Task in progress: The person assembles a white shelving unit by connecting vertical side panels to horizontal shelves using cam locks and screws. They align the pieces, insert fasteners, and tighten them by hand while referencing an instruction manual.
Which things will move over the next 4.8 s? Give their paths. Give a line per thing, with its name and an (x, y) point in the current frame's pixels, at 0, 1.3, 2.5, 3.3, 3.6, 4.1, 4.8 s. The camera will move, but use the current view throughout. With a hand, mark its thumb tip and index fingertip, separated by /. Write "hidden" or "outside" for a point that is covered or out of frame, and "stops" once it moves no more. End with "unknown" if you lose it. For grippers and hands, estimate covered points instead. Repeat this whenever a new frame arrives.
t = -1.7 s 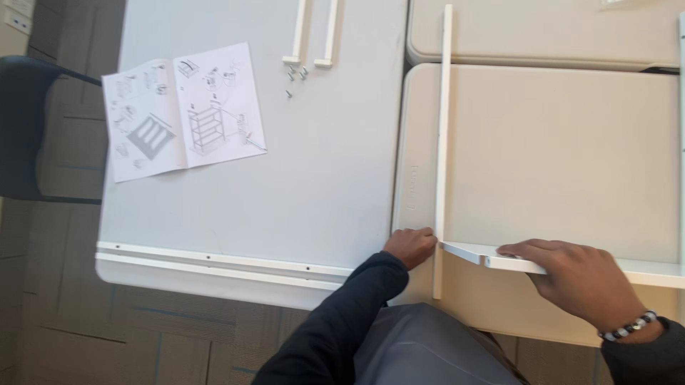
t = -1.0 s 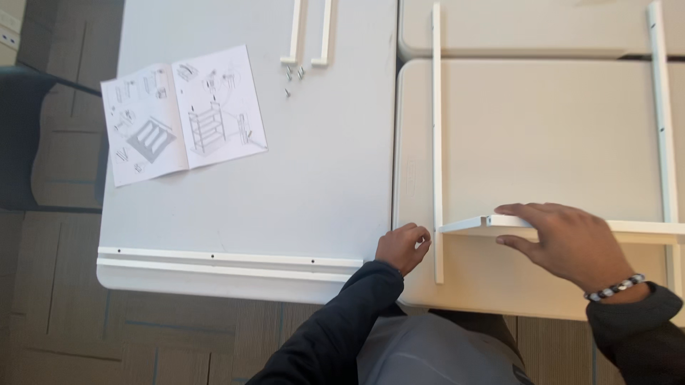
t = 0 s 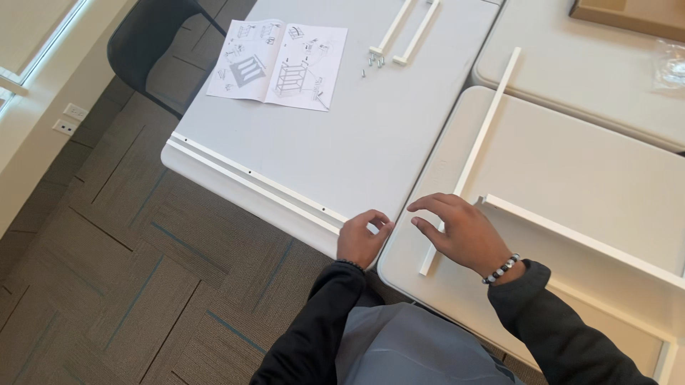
long white metal post with holes: (265, 181) (265, 181) (267, 180) (295, 166) (306, 140) (401, 82) (439, 93)
small silver screw: (363, 74) hidden (374, 213) (385, 223) (376, 231) (395, 227) (424, 221)
left hand: (391, 226)/(388, 224) (364, 102)/(370, 98) (308, 190)/(294, 184) (318, 179)/(288, 175) (344, 178)/(333, 163) (398, 226)/(398, 222) (421, 210)/(429, 211)
right hand: (416, 222)/(410, 211) (357, 129)/(360, 129) (363, 206)/(365, 202) (380, 209)/(376, 204) (372, 227)/(366, 230) (394, 226)/(390, 217) (449, 242)/(439, 232)

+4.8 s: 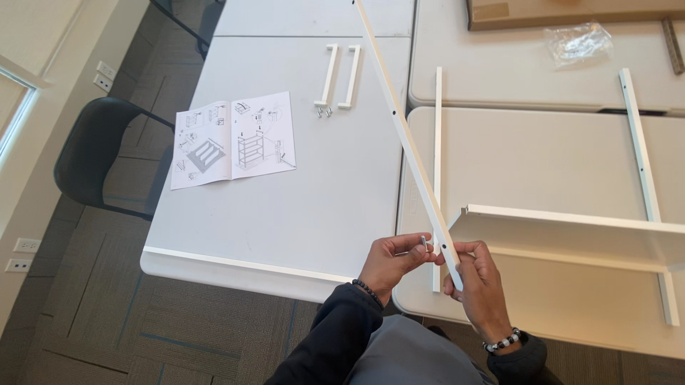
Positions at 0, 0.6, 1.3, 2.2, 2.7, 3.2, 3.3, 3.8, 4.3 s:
long white metal post with holes: (405, 137) (389, 131) (365, 161) (373, 162) (379, 154) (383, 120) (392, 119) (428, 120) (455, 122)
small silver screw: (426, 245) (407, 236) (376, 251) (404, 257) hidden hidden hidden hidden hidden
left hand: (429, 244)/(434, 240) (402, 226)/(407, 230) (374, 242)/(377, 246) (400, 253)/(400, 253) (412, 241)/(401, 231) (426, 214)/(433, 197) (432, 208)/(440, 188) (445, 198)/(451, 185) (458, 219)/(467, 203)
right hand: (462, 262)/(449, 255) (432, 259)/(427, 247) (413, 256)/(393, 260) (418, 266)/(395, 265) (418, 259)/(402, 258) (425, 233)/(429, 231) (431, 229)/(436, 225) (484, 210)/(489, 181) (469, 233)/(472, 226)

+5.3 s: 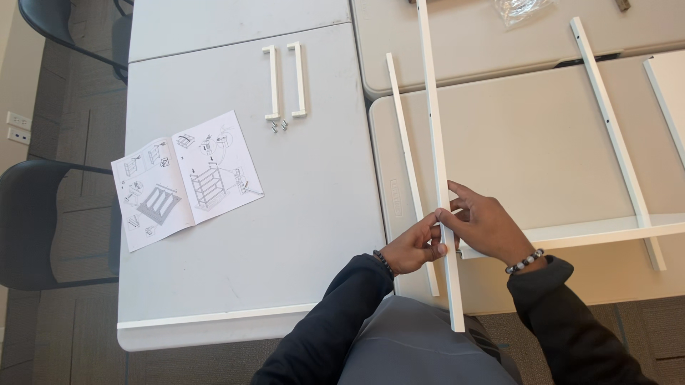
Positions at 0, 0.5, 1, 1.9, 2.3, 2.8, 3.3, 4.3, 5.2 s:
left hand: (456, 245)/(462, 208) (453, 241)/(458, 201) (453, 242)/(457, 216) (453, 244)/(445, 242) (444, 244)/(447, 232) stops
right hand: (443, 211)/(448, 185) (439, 209)/(446, 176) (435, 207)/(446, 204) (437, 205)/(442, 193) (437, 201)/(444, 187) stops

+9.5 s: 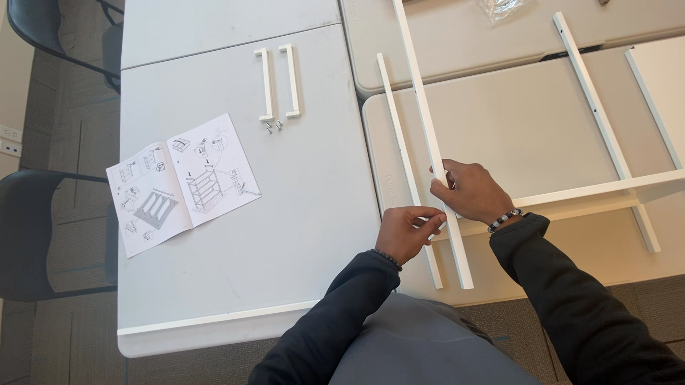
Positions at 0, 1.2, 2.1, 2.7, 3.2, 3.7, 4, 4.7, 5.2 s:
long white metal post with holes: (430, 136) (437, 156) (438, 153) (436, 141) (436, 128) (432, 131) (427, 133) (435, 131) (437, 131)
small silver screw: hidden hidden hidden (450, 235) (445, 213) hidden hidden hidden hidden
left hand: (442, 218)/(441, 214) (458, 252)/(453, 249) (450, 251)/(452, 245) (453, 245)/(449, 235) (440, 227)/(441, 213) (454, 220)/(448, 216) (454, 218)/(445, 212) (443, 218)/(443, 213) (442, 215)/(447, 209)
right hand: (434, 180)/(441, 175) (443, 210)/(453, 197) (444, 204)/(451, 193) (442, 199)/(449, 189) (442, 175)/(447, 166) (439, 178)/(443, 173) (434, 180)/(440, 177) (439, 176)/(447, 173) (440, 176)/(448, 175)

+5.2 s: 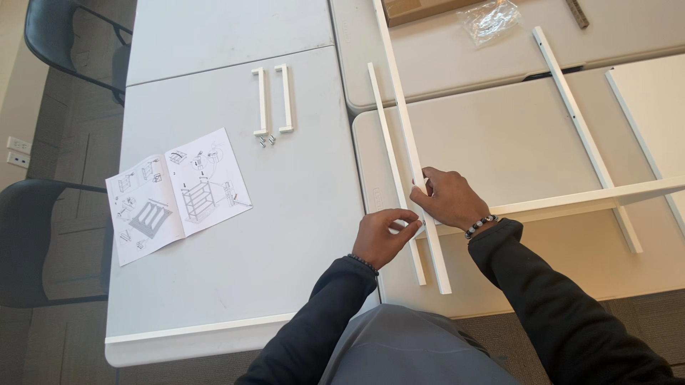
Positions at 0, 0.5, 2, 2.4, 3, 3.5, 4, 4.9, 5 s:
long white metal post with holes: (411, 143) (408, 140) (409, 162) stops
left hand: (416, 224)/(420, 218) (421, 223)/(421, 219) (398, 236)/(399, 232) (356, 237)/(356, 232) (330, 241)/(332, 241) (313, 243)/(317, 245) (352, 253)/(359, 261) outside outside
right hand: (414, 186)/(423, 186) (414, 184)/(423, 183) (409, 186)/(424, 183) (406, 175)/(419, 175) (421, 163)/(423, 166) (331, 241)/(328, 242) (375, 261)/(368, 261) outside outside

